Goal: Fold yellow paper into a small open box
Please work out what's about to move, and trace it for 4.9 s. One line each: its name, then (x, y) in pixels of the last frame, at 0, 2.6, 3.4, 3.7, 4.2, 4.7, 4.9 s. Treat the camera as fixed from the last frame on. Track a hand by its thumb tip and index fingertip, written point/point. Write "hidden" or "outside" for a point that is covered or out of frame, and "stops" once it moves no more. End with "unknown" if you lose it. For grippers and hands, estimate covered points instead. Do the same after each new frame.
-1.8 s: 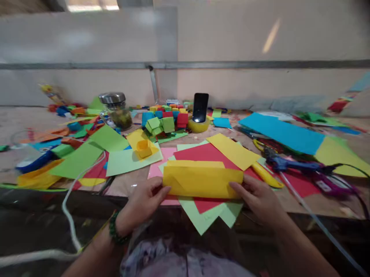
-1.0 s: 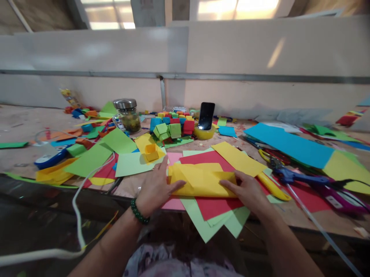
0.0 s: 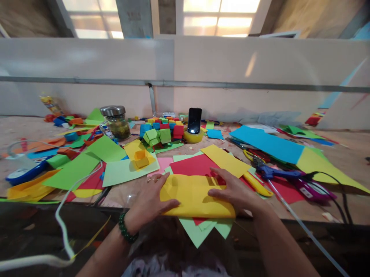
creased yellow paper sheet: (195, 196) (209, 199) (200, 197) (202, 195) stops
left hand: (177, 201)/(168, 175) (175, 181)/(173, 188) (169, 183)/(168, 188) (170, 181)/(169, 187) (171, 182)/(169, 189) stops
right hand: (208, 190)/(209, 170) (232, 182)/(235, 182) (232, 181)/(233, 181) (231, 179)/(233, 178) (229, 178)/(231, 176) stops

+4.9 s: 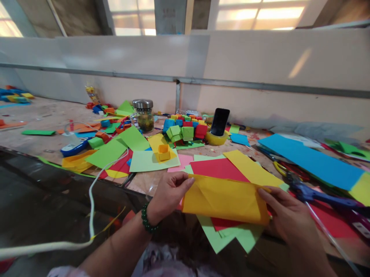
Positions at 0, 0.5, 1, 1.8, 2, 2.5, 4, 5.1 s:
creased yellow paper sheet: (224, 199) (220, 200) (218, 206) (220, 207) (220, 207) (220, 207) (218, 205) (217, 186)
left hand: (197, 179)/(192, 189) (188, 179)/(184, 187) (194, 190)/(203, 190) (204, 210)/(204, 192) (204, 209)/(205, 191) (204, 208)/(204, 191) (210, 204)/(217, 194) (208, 173)/(202, 152)
right hand: (257, 189)/(260, 188) (247, 189)/(249, 192) (237, 193)/(239, 199) (240, 192)/(242, 196) (241, 192)/(241, 196) (241, 190)/(242, 197) (236, 243)/(221, 220) (242, 178)/(246, 182)

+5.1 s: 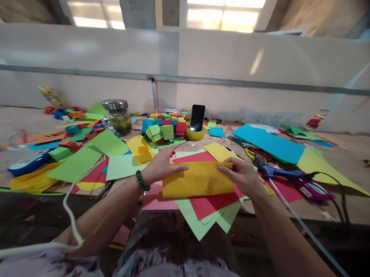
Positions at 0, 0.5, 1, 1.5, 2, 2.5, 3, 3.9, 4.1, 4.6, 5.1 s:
creased yellow paper sheet: (198, 179) (203, 170) (201, 173) (202, 183) (206, 184) (205, 181) (204, 182) (202, 184) (204, 185) (200, 185) (195, 183)
left hand: (189, 168)/(182, 148) (180, 155)/(179, 162) (178, 160)/(175, 167) (182, 176)/(191, 173) (195, 185)/(196, 179) (197, 192)/(196, 179) (196, 190)/(195, 180) (196, 192)/(196, 180) (197, 192)/(196, 180) (197, 193)/(197, 180) (195, 201)/(204, 200)
right hand: (218, 168)/(222, 171) (223, 162)/(225, 162) unknown

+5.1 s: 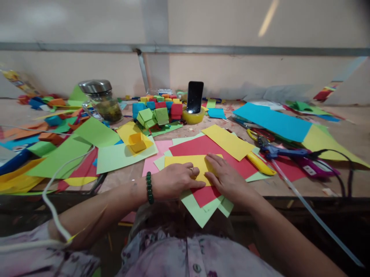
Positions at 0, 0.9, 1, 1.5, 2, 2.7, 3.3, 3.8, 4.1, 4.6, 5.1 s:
creased yellow paper sheet: (194, 169) (194, 170) (193, 169) (194, 170) (195, 171) (197, 171) (197, 170) (203, 172) (201, 167) (196, 166) (200, 167)
left hand: (194, 188)/(204, 186) (159, 202)/(170, 191) (161, 199)/(168, 192) (172, 205)/(173, 186) (184, 205)/(185, 186) (173, 207)/(170, 192) (174, 197)/(168, 193) (203, 169)/(207, 167) (196, 169)/(194, 175) (199, 172)/(192, 176) (199, 172)/(199, 177)
right hand: (206, 171)/(205, 158) (207, 171)/(205, 158) (207, 171)/(205, 159) (207, 171)/(205, 158) (200, 189)/(192, 192) (245, 183)/(233, 186) (236, 185)/(222, 188) (199, 96)/(211, 89) (189, 100)/(204, 100) (186, 102)/(202, 99) (197, 102)/(200, 100)

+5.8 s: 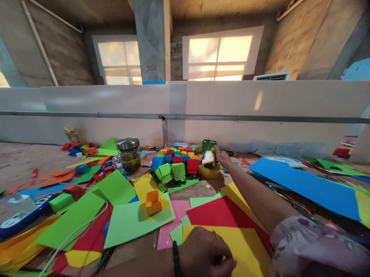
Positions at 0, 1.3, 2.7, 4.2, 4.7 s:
creased yellow paper sheet: (227, 249) (229, 251) (226, 261) outside outside
left hand: (227, 262)/(228, 270) (228, 265)/(229, 274) (189, 272)/(184, 260) (226, 269)/outside outside
right hand: (212, 153)/(214, 151) (217, 152)/(218, 151) outside outside outside

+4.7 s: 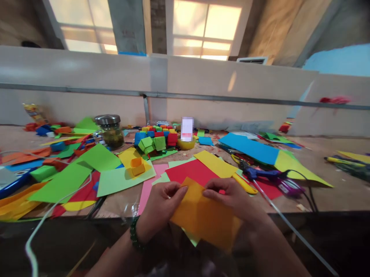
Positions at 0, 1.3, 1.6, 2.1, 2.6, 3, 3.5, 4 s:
creased yellow paper sheet: (205, 214) (189, 185) (189, 185) (188, 185) (183, 184) (174, 188) (195, 199) (199, 203)
left hand: (188, 187)/(184, 201) (191, 236)/(181, 202) (190, 237)/(181, 202) (179, 222)/(180, 205) (150, 184)/(150, 170) (155, 185)/(148, 170) (171, 248)/(179, 192) (171, 206)/(176, 199)
right hand: (203, 191)/(204, 197) (182, 183)/(177, 184) (214, 205)/(201, 201) (187, 183)/(187, 173) (188, 177)/(190, 181) (210, 189)/(202, 193) (216, 203)/(222, 204) (222, 202)/(223, 196)

